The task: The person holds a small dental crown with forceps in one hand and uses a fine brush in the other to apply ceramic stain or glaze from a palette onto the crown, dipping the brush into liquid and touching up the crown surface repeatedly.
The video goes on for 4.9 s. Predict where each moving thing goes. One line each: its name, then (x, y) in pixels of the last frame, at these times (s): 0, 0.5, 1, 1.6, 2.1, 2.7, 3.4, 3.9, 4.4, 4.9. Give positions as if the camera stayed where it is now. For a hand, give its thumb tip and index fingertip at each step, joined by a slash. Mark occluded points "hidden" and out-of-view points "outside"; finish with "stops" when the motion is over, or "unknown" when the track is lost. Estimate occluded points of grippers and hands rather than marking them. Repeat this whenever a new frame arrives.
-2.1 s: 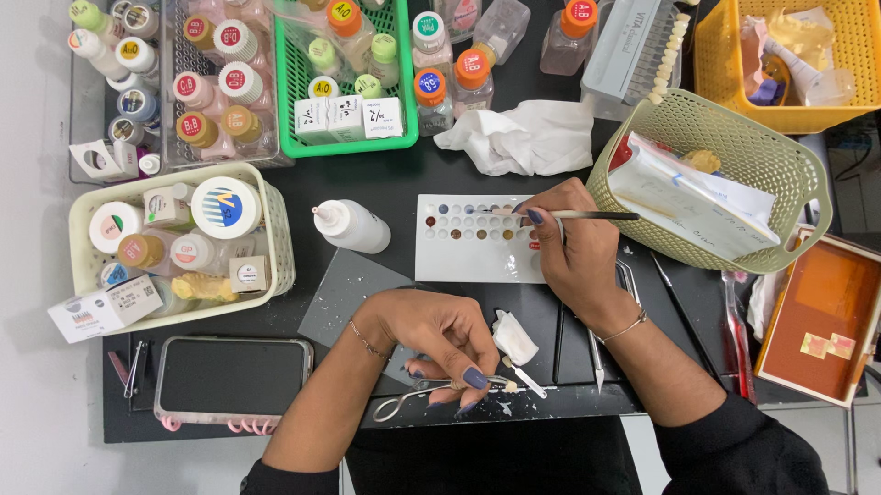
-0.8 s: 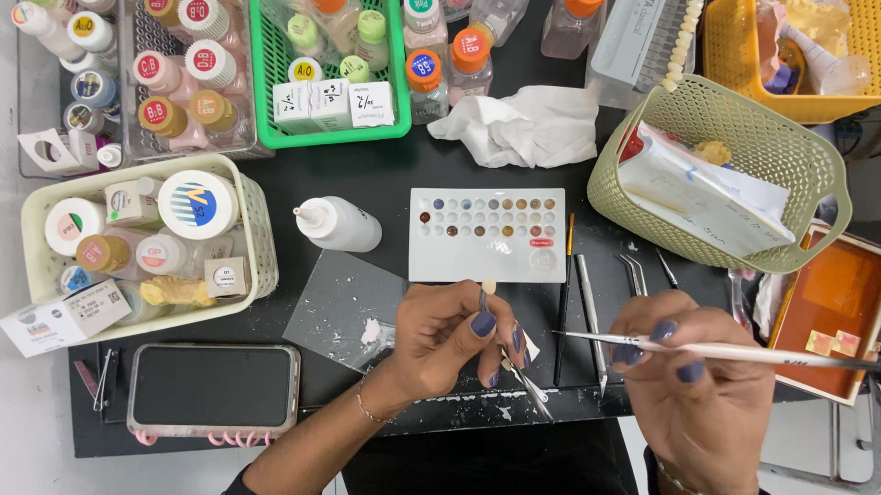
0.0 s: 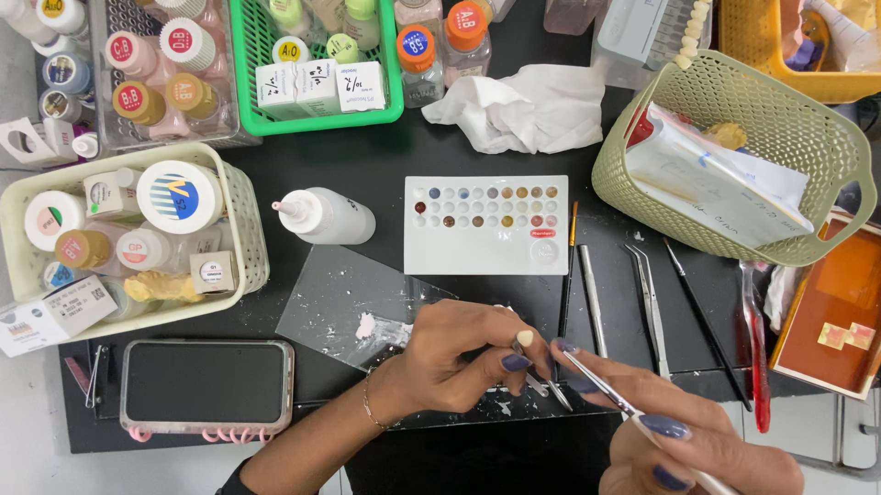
fine white-handled brush: (654, 432) (659, 444) (675, 464) outside outside outside outside outside (660, 400) (647, 405)
metal forceps with dental crown: (541, 371) (548, 380) (558, 422) outside outside outside outside outside outside outside
left hand: (526, 358)/(537, 350) (539, 372)/(550, 360) (546, 405)/(557, 396) (567, 492)/(569, 485) outside/(565, 493) outside (527, 494)/(536, 479) outside outside outside
right hand: (651, 403)/(615, 348) (677, 428)/(617, 411) (681, 442)/(640, 416) outside outside outside outside (650, 424)/(642, 399) (616, 351)/(609, 334) (603, 351)/(600, 338)

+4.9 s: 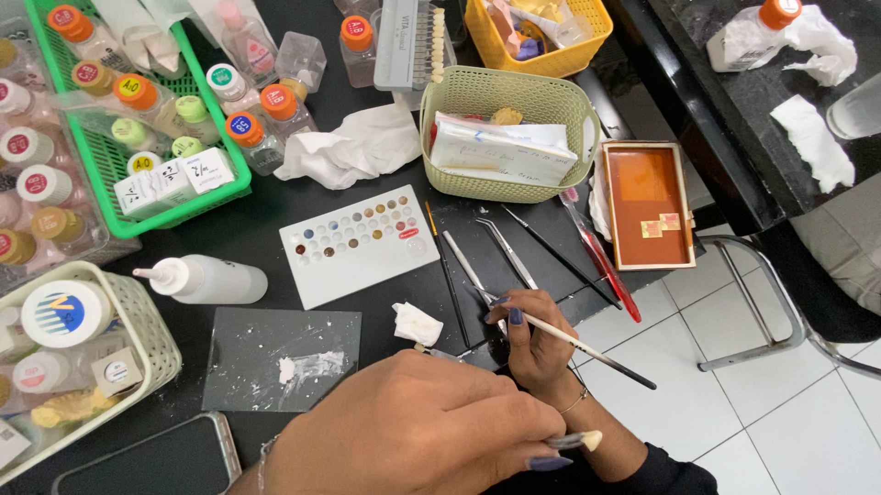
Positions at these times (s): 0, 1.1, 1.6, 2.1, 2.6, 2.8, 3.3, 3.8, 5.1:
fine white-handled brush: (564, 337) (573, 341) (573, 343) (584, 340) (579, 340) (579, 339) (593, 330) (598, 369) (654, 350)
metal forceps with dental crown: (560, 443) (434, 389) (433, 390) (432, 388) (429, 378) (432, 382) (425, 372) (415, 358) (480, 350)
left hand: (542, 461)/(556, 422) (434, 409)/(435, 387) (430, 409)/(415, 404) (430, 406)/(406, 405) (423, 398)/(406, 394) (427, 403)/(409, 401) (416, 394)/(396, 392) (411, 380)/(387, 379) (474, 334)/(485, 356)
right hand: (514, 310)/(508, 301) (521, 309)/(517, 298) (518, 310)/(516, 300) (529, 309)/(527, 299) (522, 308)/(521, 299) (521, 307)/(522, 300) (539, 307)/(542, 297) (556, 347)/(556, 327) (632, 333)/(634, 304)

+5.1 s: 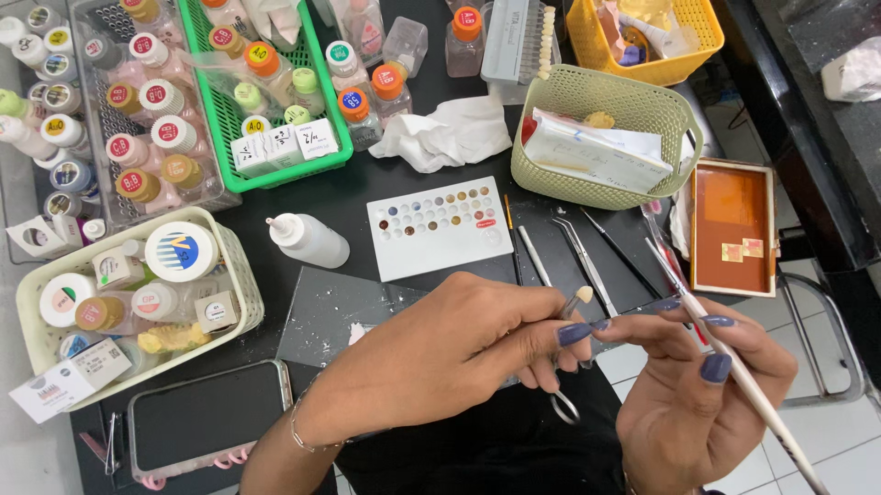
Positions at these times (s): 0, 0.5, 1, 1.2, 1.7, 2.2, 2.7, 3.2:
fine white-handled brush: (739, 374) (628, 327) (502, 251) (490, 242) (487, 243) (487, 243) (487, 245) (527, 280)
metal forceps with dental crown: (562, 344) (429, 353) (344, 322) (347, 317) (349, 316) (358, 315) (360, 317) (389, 330)
left hand: (561, 327)/(564, 351) (435, 361)/(421, 351) (340, 306)/(347, 314) (353, 299)/(350, 322) (362, 293)/(357, 317) (368, 296)/(356, 326) (371, 297)/(356, 328) (407, 321)/(378, 339)
right hand: (720, 353)/(720, 325) (569, 305)/(579, 294) (477, 246)/(474, 232) (470, 240)/(466, 226) (467, 244)/(460, 226) (466, 243)/(459, 226) (464, 245)/(457, 228) (500, 264)/(512, 253)

